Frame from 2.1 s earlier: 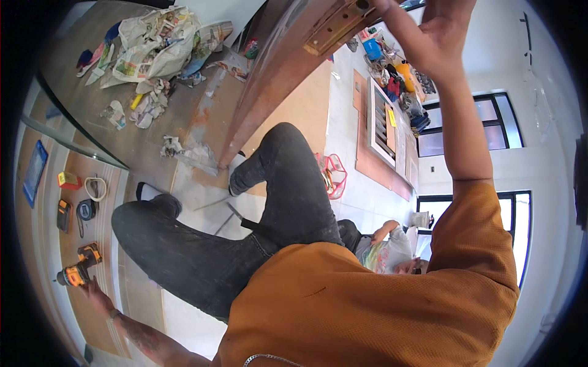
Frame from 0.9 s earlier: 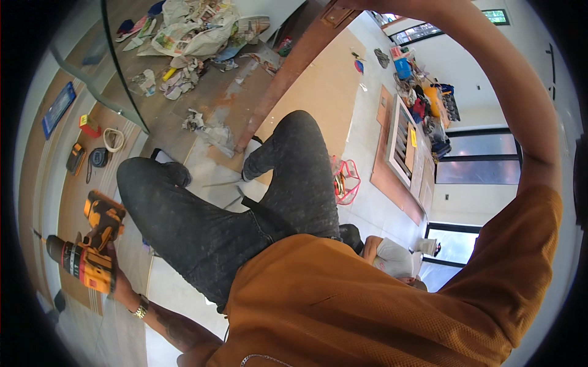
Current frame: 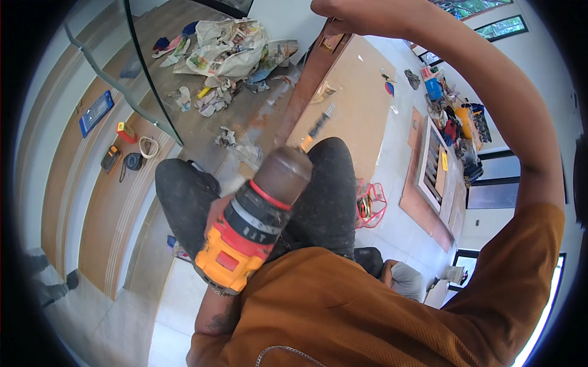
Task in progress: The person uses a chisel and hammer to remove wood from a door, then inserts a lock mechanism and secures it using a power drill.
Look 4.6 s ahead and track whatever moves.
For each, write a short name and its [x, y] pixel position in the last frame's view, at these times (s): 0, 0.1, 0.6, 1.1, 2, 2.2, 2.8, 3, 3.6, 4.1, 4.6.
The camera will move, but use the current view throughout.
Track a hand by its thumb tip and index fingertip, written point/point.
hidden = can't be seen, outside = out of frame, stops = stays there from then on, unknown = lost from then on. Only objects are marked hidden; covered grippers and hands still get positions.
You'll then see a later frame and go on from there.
orange and black cordless drill: [246, 229] [247, 207] [286, 146] [288, 129] [287, 132] [293, 136] [286, 139] [286, 137] [274, 129] stops
left hand: [271, 229]/[251, 198] [268, 214]/[256, 195] [303, 178]/[278, 135] [306, 163]/[280, 120] [309, 174]/[280, 130] [306, 173]/[289, 139] [300, 165]/[295, 146] [306, 161]/[302, 141] [306, 151]/[303, 136] [304, 150]/[298, 134] [306, 145]/[301, 130]
right hand: [339, 11]/[347, 8] [340, 12]/[349, 8] [339, 19]/[354, 10] [334, 17]/[354, 9] [335, 13]/[354, 8] [340, 11]/[359, 7] [335, 5]/[350, 4] [336, 5]/[350, 4] [333, 10]/[346, 4] outside/[347, 1] [339, 4]/[347, 5]

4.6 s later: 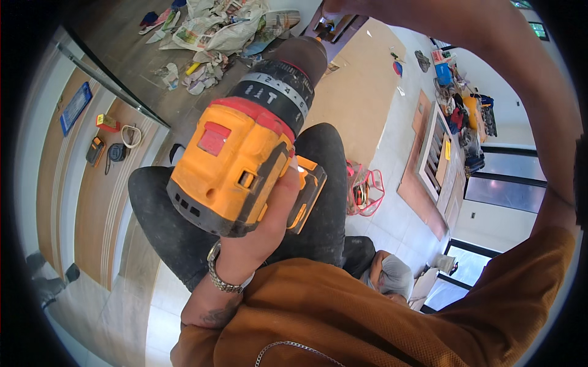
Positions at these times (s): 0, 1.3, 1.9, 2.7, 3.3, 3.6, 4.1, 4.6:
orange and black cordless drill: [248, 147] [255, 147] [259, 152] [329, 234] [313, 233] [313, 229] [309, 225] [296, 232]
left hand: [290, 169]/[286, 148] [296, 168]/[299, 150] [299, 164]/[306, 151] [326, 251]/[321, 220] [118, 192]/[118, 190] [118, 170]/[116, 169] [112, 173]/[111, 169] [111, 181]/[110, 184]
right hand: outside outside outside [369, 147]/[343, 144] [402, 198]/[386, 237] [399, 189]/[387, 228] [395, 179]/[385, 218] [373, 216]/[357, 247]

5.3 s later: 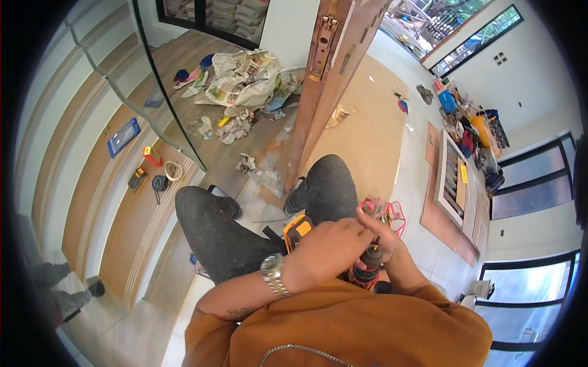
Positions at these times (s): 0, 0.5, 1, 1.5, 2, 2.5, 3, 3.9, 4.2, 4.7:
orange and black cordless drill: [345, 257] [355, 245] [292, 193] [322, 57] [289, 216] [287, 232] [305, 216] [313, 166] [306, 173] [307, 194]
small metal screw: hidden hidden hidden hidden hidden [327, 158] [327, 130] [324, 65] [322, 71] [326, 89]
left hand: [356, 248]/[363, 236] [345, 255]/[363, 232] [320, 208]/[277, 177] [338, 86]/[306, 48] [305, 224]/[277, 193] [300, 245]/[282, 212] [317, 230]/[291, 192] [307, 168]/[291, 128] [300, 176]/[285, 139] [298, 191]/[287, 158]
right hand: [363, 209]/[343, 237] [379, 196]/[383, 209] [321, 185]/[320, 185] [311, 182]/[309, 179] [328, 170]/[325, 169] [335, 153]/[326, 150] [336, 130]/[318, 133] [310, 37]/outside [332, 33]/[326, 3] [328, 18]/outside

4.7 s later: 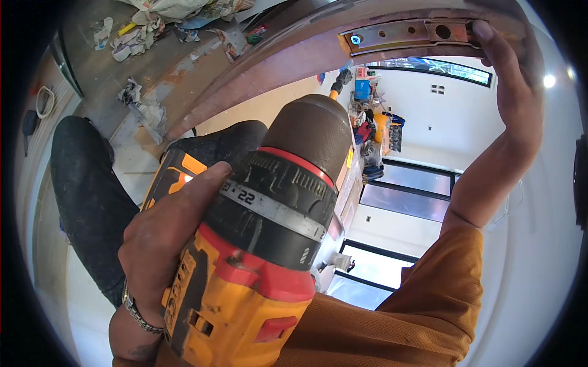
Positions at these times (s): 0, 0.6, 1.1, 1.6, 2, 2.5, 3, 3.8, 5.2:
orange and black cordless drill: [253, 248] [290, 227] [308, 221] [230, 223] [204, 254] [285, 245] [315, 212] [292, 191] [204, 163]
small metal screw: [348, 72] [402, 43] [414, 49] [367, 32] [295, 77] [403, 55] [425, 45] [415, 34] [381, 24]
left hand: [229, 228]/[217, 162] [264, 198]/[249, 117] [295, 196]/[303, 103] [238, 200]/[222, 122] [198, 237]/[171, 183] [256, 213]/[252, 127] [295, 177]/[279, 78] [314, 173]/[286, 86] [258, 209]/[243, 181]
right hand: [466, 17]/outside [477, 24]/[481, 7] [460, 21]/[476, 6] [466, 23]/[478, 8] [471, 23]/[480, 5] [477, 29]/[487, 12] [467, 28]/[486, 13] [466, 32]/[489, 15] [490, 37]/[499, 29]

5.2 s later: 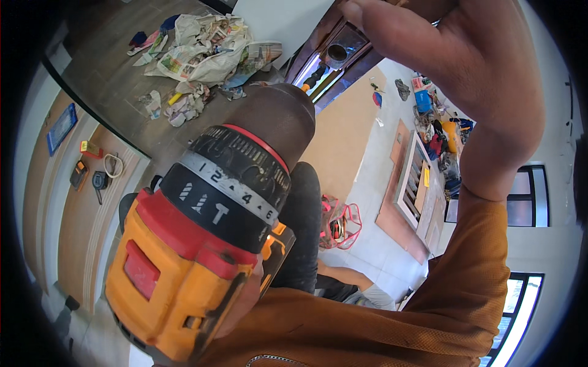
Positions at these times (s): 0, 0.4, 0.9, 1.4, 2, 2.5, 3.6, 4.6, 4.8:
orange and black cordless drill: [207, 229] [208, 224] [207, 226] [220, 215] [245, 286] [252, 299] [233, 271] [233, 250] [232, 238]
small metal screw: [327, 61] hidden hidden hidden hidden hidden hidden [314, 64] [314, 64]
small metal screw: hidden hidden hidden hidden [309, 186] [299, 202] [283, 145] [292, 113] [298, 90]
left hand: [238, 257]/[242, 237] [265, 256]/[261, 240] [259, 257]/[257, 233] [264, 237]/[265, 211] [264, 300]/[247, 279] [266, 305]/[233, 277] [235, 272]/[206, 241] [245, 252]/[213, 222] [236, 240]/[218, 217]
right hand: [374, 9]/outside [371, 8]/outside [371, 10]/outside [424, 101]/[406, 89] [319, 184]/[312, 164] [312, 200]/[315, 166] [309, 119]/[277, 121] [307, 121]/[269, 119] [311, 107]/[277, 95]

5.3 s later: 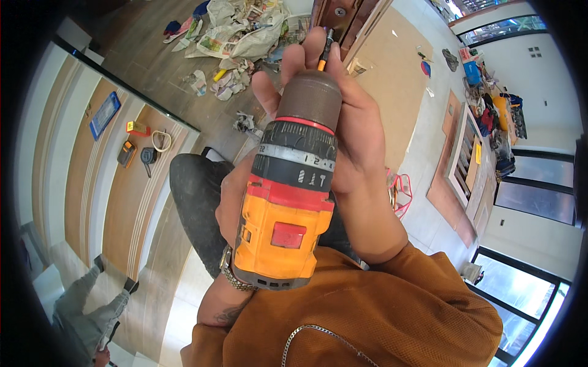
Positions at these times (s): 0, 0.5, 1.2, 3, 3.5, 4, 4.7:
orange and black cordless drill: [289, 188] [290, 198] [289, 202] [304, 214] [312, 217] [302, 221] [308, 216]
small metal screw: [331, 33] [332, 34] [332, 34] [346, 76] [362, 89] [344, 87] [355, 82]
left hand: [300, 190]/[261, 154] [317, 189]/[283, 173] [312, 197]/[284, 181] [317, 207]/[299, 189] [309, 208]/[294, 190] [310, 202]/[296, 188] [320, 202]/[304, 196]
right hand: [342, 50]/[322, 32] [352, 60]/[314, 32] [344, 59]/[308, 33] outside outside outside unknown

